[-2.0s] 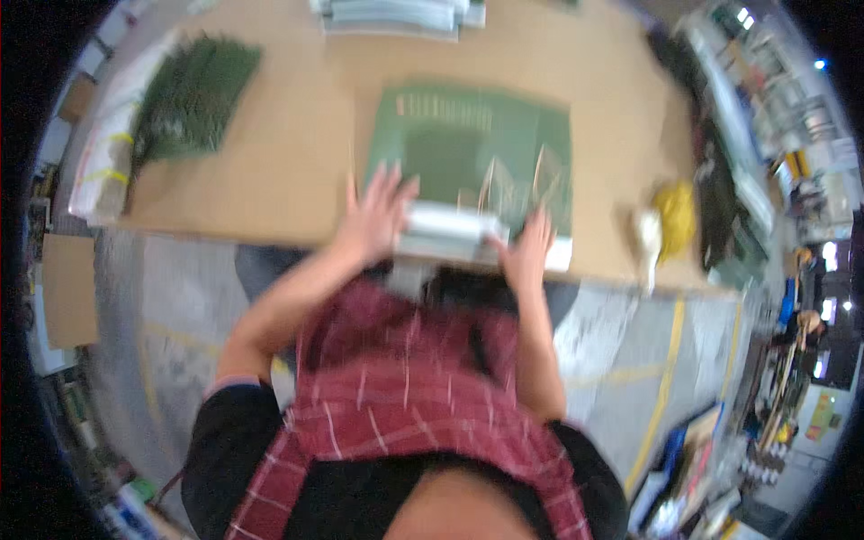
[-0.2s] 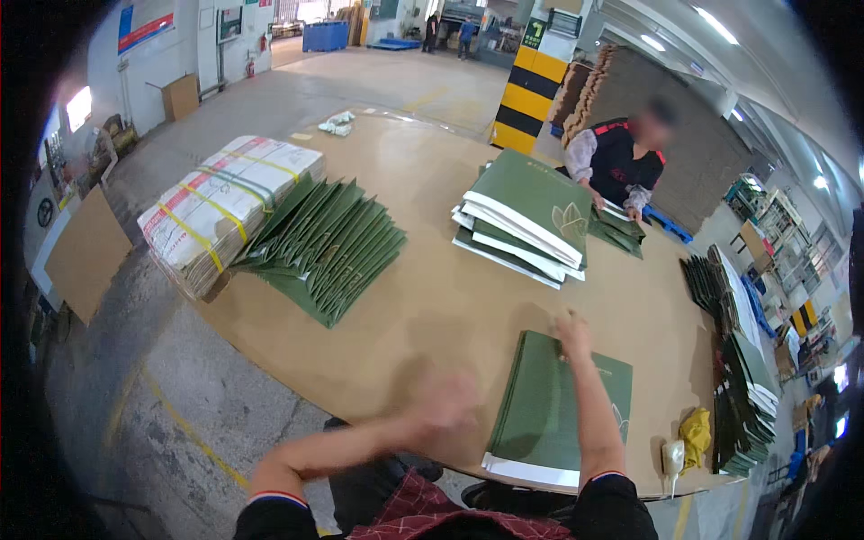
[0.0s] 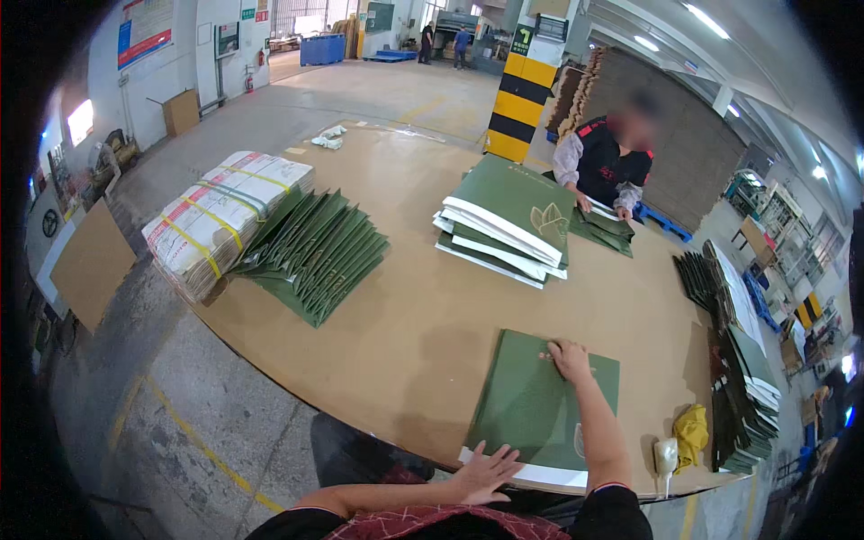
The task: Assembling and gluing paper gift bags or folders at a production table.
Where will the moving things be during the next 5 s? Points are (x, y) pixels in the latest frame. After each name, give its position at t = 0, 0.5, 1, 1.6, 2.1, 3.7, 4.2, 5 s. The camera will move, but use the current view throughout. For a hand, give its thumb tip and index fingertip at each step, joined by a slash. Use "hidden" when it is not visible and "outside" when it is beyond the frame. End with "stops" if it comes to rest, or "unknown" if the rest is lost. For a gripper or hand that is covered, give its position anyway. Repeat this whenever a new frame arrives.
green paper gift bag with gold leaf print: (545, 408) (559, 422) (568, 427) (533, 429) (536, 445) (533, 435) (533, 451) (532, 444)
left hand: (508, 497)/(523, 464) (498, 496)/(513, 461) (491, 468)/(513, 444) (476, 474)/(491, 454) (481, 482)/(488, 449) (518, 476)/(525, 444) (506, 434)/(512, 409) (510, 429)/(511, 404)
right hand: (551, 346)/(556, 343) (556, 330)/(563, 334) (558, 325)/(569, 324) (500, 333)/(506, 331) (481, 399)/(497, 397) (518, 347)/(533, 329) (567, 409)/(595, 392) (562, 405)/(578, 387)

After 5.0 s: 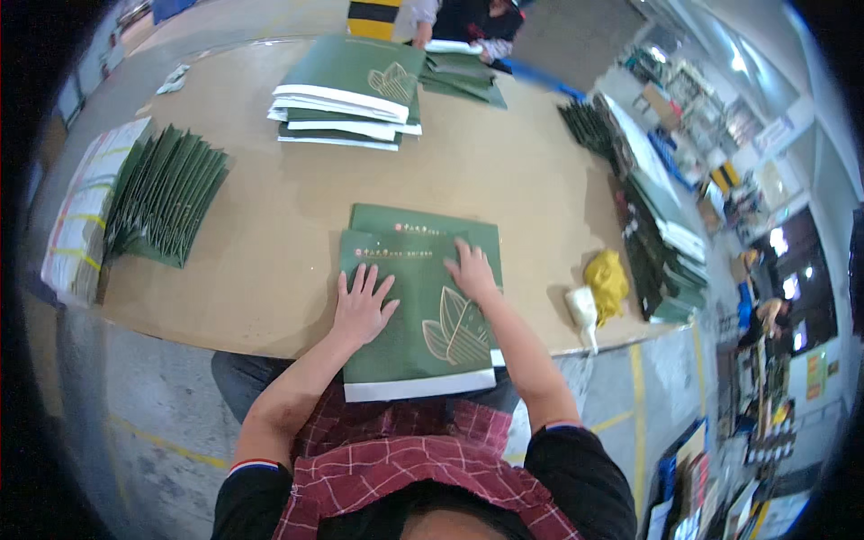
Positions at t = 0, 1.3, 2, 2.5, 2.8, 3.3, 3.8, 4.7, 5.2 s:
green paper gift bag with gold leaf print: (417, 313) (411, 305) (412, 305) (412, 307) (412, 292) (417, 274) (416, 265) (424, 262) (414, 270)
left hand: (393, 302)/(387, 275) (403, 300)/(396, 273) (339, 374)/(351, 351) (342, 373)/(353, 356) (360, 367)/(358, 338) (446, 344)/(454, 323) (424, 348)/(439, 320) (377, 278)/(377, 243) (332, 291)/(321, 264)
right hand: (447, 264)/(461, 242) (460, 355)/(449, 329) (485, 360)/(467, 349) (484, 359)/(471, 349) (476, 351)/(475, 336) (464, 338)/(474, 321) (448, 313)/(449, 290) (418, 278)/(438, 255) (429, 269)/(440, 248)

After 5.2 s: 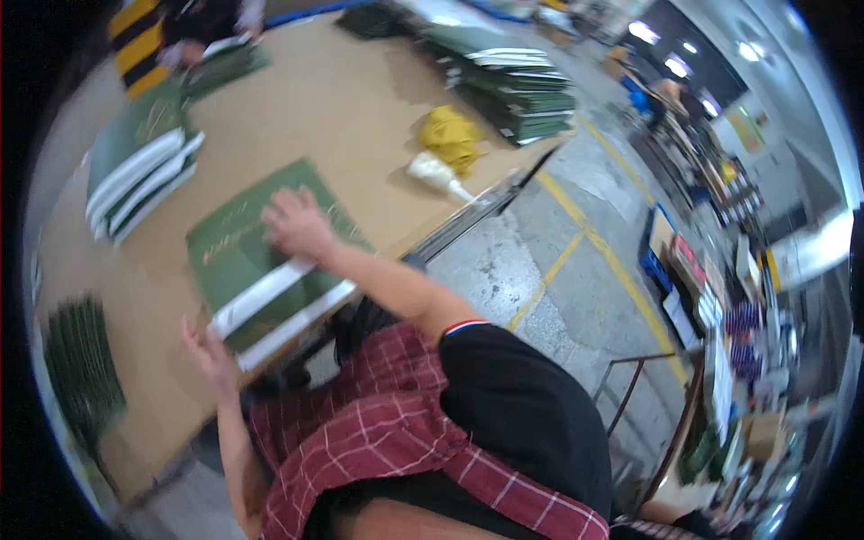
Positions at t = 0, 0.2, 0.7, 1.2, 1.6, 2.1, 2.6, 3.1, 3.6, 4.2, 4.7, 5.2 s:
green paper gift bag with gold leaf print: (263, 250) (274, 257) (279, 252) (279, 252) (273, 241) (277, 240) (283, 257) (266, 243) (255, 246) (267, 245) (292, 251) (254, 285)
left hand: (215, 319)/(195, 305) (255, 352)/(240, 339) (253, 347)/(242, 341) (249, 347)/(243, 337) (227, 343)/(223, 330) (234, 323)/(227, 316) (240, 353)/(238, 343) (282, 322)/(279, 309) (280, 338)/(275, 325) (267, 284)/(253, 268) (281, 298)/(262, 267) (227, 358)/(225, 328)
right hand: (276, 238)/(274, 214) (318, 280)/(299, 274) (378, 234)/(368, 219) (387, 270)/(372, 265) (347, 277)/(357, 268) (348, 273)/(353, 261) (382, 266)/(370, 261) (280, 296)/(269, 292) (283, 300)/(278, 292) (294, 313)/(281, 302) (359, 261)/(342, 254) (351, 295)/(339, 289)

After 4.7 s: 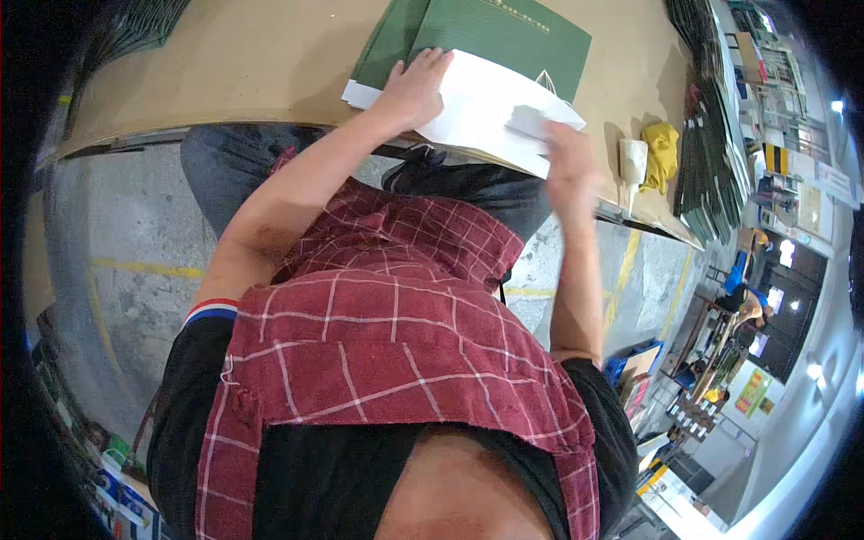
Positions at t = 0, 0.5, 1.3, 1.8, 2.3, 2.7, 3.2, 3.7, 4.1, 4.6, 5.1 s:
green paper gift bag with gold leaf print: (497, 74) (434, 58) (456, 41) (434, 34) (426, 37) (430, 46) (418, 51) (424, 56) stops
left hand: (430, 92)/(444, 52) (332, 87)/(364, 60) (464, 141)/(465, 129) (450, 144)/(464, 126) (420, 150)/(439, 133) (382, 116)/(397, 92) (372, 111)/(369, 59) (371, 101)/(371, 51) (377, 92)/(375, 43) stops
right hand: (544, 149)/(540, 129) (489, 156)/(487, 142) (506, 107)/(511, 90) (478, 99)/(480, 80) (456, 97)/(477, 71) (461, 108)/(486, 84) (442, 110)/(477, 85) (438, 177)/(461, 131) (450, 195)/(451, 172) (464, 161)/(464, 136) (498, 126)/(484, 104)

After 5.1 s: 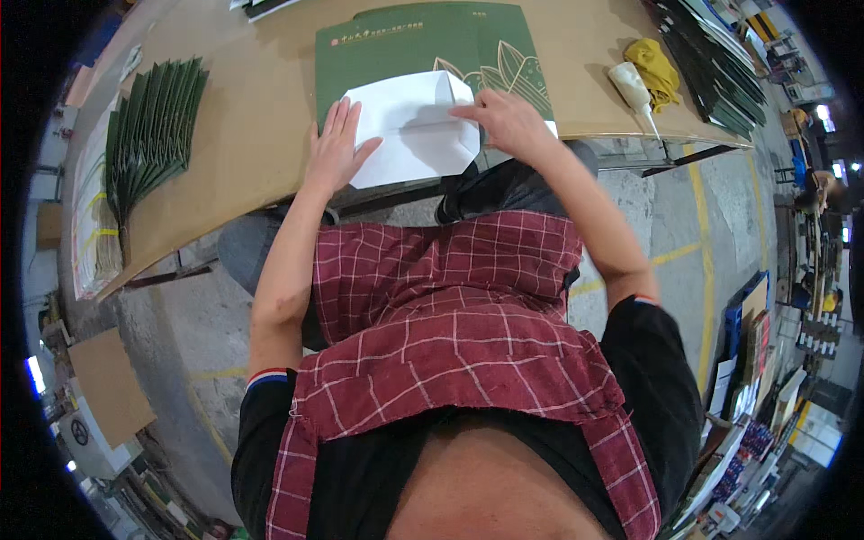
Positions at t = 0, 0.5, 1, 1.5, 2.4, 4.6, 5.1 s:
green paper gift bag with gold leaf print: (397, 92) (400, 89) (410, 76) (438, 10) (414, 105) (412, 122) (419, 125)
right hand: (487, 117)/(464, 105) (489, 124)/(475, 110) (505, 105)/(496, 92) (532, 60)/(530, 49) (468, 138)/(474, 104) (485, 126)/(478, 111) (496, 155)/(479, 126)

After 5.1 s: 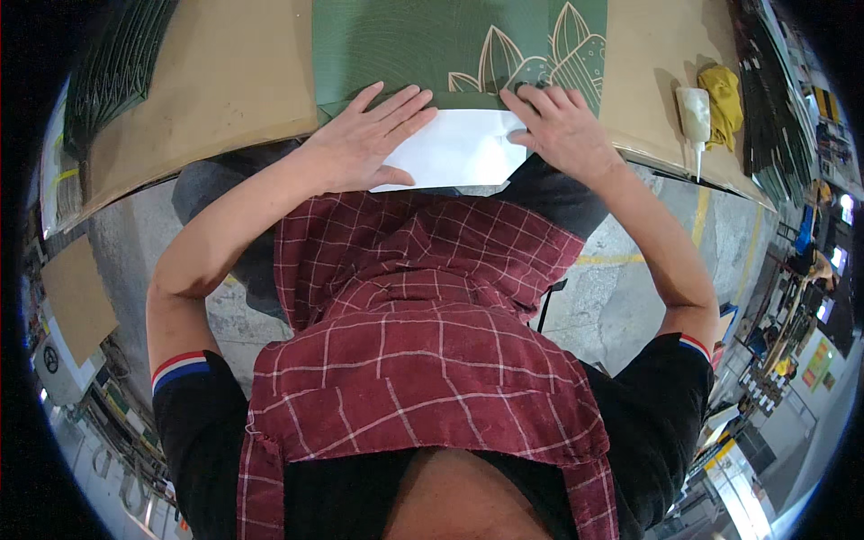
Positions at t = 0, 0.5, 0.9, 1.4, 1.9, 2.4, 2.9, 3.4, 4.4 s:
green paper gift bag with gold leaf print: (435, 74) (433, 72) (432, 46) (437, 45) (436, 44) (431, 30) (427, 19) (445, 6) (450, 12)
white glue squeeze bottle: (694, 119) (694, 119) (694, 119) (694, 119) (694, 119) (694, 119) (694, 119) (694, 119) outside
left hand: (406, 179)/(433, 108) (374, 193)/(395, 131) (363, 151)/(379, 99) (356, 147)/(358, 111) (349, 134)/(351, 109) (374, 111)/(361, 95) (456, 110)/(462, 59) (414, 97)/(417, 52) (366, 109)/(362, 44)
right hand: (518, 134)/(509, 95) (515, 175)/(505, 114) (522, 137)/(516, 88) (524, 137)/(522, 105) (528, 134)/(523, 104) (511, 114)/(516, 95) (470, 91)/(479, 71) (519, 76)/(535, 40) (590, 19)/outside

